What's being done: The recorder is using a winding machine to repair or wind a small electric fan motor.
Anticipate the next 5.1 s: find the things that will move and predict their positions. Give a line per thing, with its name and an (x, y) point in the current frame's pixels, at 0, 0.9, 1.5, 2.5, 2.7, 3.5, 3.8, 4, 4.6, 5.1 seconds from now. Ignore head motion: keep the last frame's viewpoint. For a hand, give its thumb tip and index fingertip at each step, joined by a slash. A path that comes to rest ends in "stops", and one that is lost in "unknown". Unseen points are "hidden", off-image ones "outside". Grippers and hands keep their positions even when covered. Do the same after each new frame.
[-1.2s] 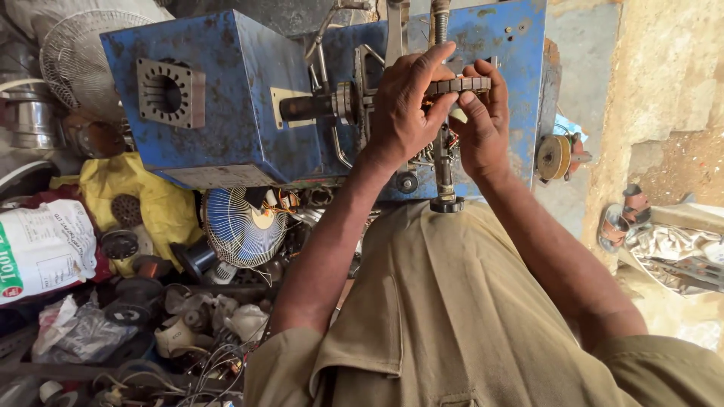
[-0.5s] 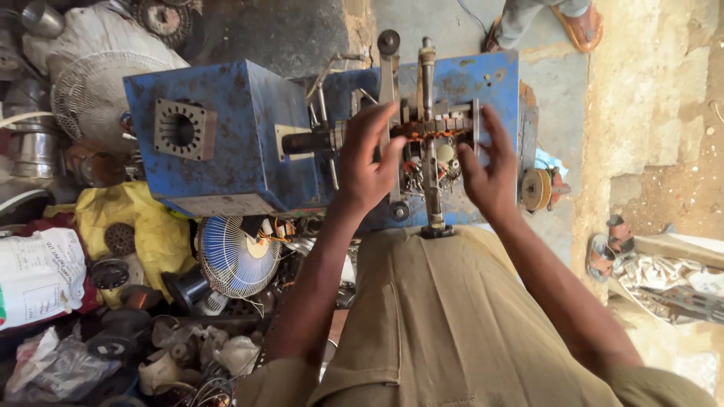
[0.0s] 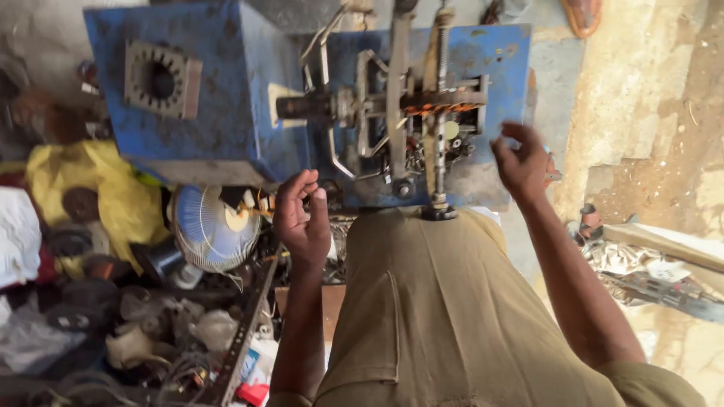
bent metal winding arm: (328, 104) (328, 104) (328, 104) (335, 120) (331, 115) (326, 118) (324, 132) stops
left hand: (323, 191)/(311, 174) (364, 185)/(361, 169) (386, 176)/(378, 167) (355, 152)/(327, 130) (367, 156)/(363, 135) (386, 179)/(382, 181) (376, 208)/(376, 203) (375, 204)/(377, 191) (372, 218)/(361, 197) (387, 199)/(374, 176)
right hand: (492, 145)/(505, 123) (482, 182)/(490, 169) (485, 176)/(489, 165) (422, 157)/(495, 103) (421, 157)/(493, 101) unknown

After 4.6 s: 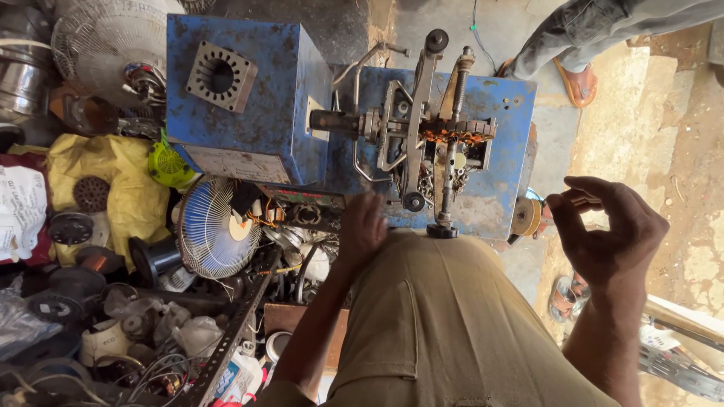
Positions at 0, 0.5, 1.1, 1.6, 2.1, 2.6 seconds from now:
left hand: (384, 218)/(378, 194) (398, 205)/(389, 182) (386, 184)/(386, 174) (391, 166)/(396, 147) (370, 215)/(360, 187) (383, 190)/(384, 173)
right hand: (552, 193)/(568, 184) (531, 214)/(543, 202) (516, 216)/(528, 198) (532, 214)/(547, 195) (522, 221)/(529, 210) (504, 229)/(512, 218)

